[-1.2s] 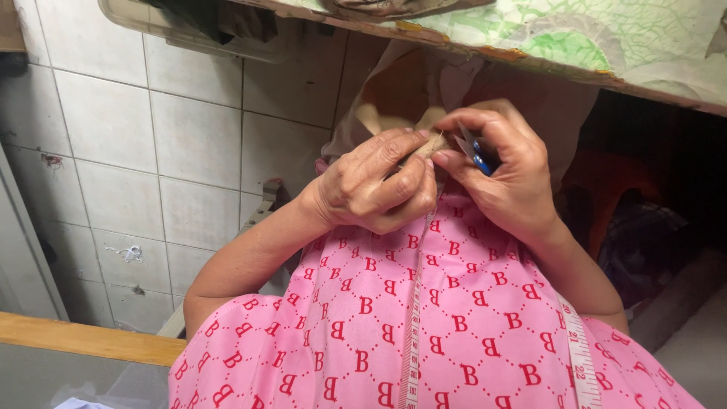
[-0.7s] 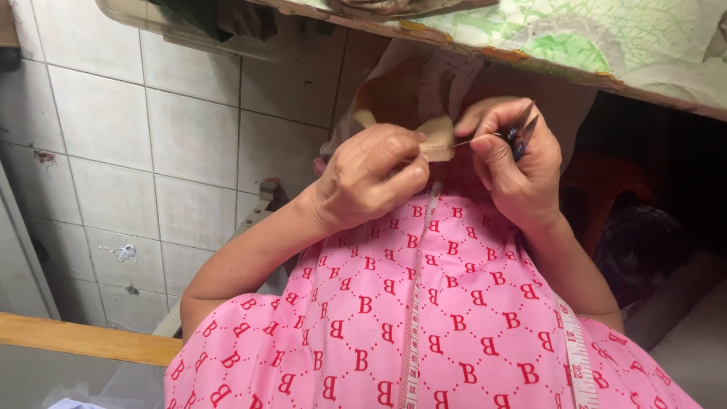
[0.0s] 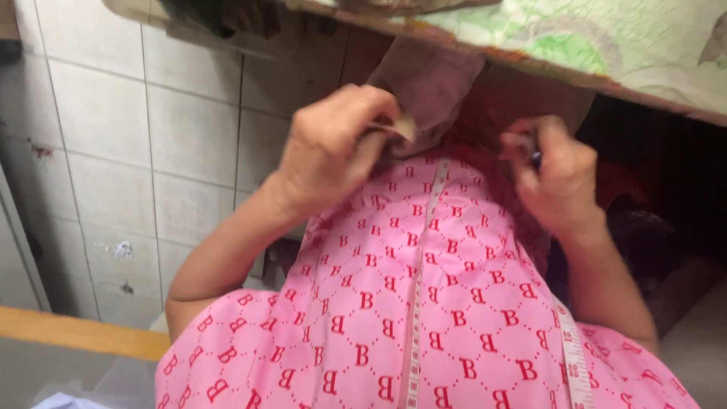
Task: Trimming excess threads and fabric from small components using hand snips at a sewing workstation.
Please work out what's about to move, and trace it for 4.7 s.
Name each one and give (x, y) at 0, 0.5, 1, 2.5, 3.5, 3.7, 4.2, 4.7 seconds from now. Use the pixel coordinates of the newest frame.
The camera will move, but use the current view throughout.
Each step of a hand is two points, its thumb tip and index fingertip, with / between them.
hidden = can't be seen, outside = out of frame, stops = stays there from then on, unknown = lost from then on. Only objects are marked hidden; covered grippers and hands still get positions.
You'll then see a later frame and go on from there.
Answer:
small tan fabric piece: (395, 128) (425, 149) (446, 166) (457, 162) (477, 217) (497, 229) (665, 93) outside
blue-handled thread snips: (534, 155) (510, 126) (517, 154) (610, 142) (656, 269) outside outside outside
left hand: (376, 122)/(383, 124) (406, 146)/(400, 137) (417, 143)/(412, 145) (379, 165)/(381, 165) (414, 224)/(484, 147) (440, 217)/(444, 200) outside/(701, 26) outside
right hand: (508, 143)/(517, 132) (466, 133)/(464, 129) (452, 176)/(462, 143) (533, 160)/(550, 140) (550, 228)/(565, 230) (595, 212)/(624, 225) outside/(716, 91) outside

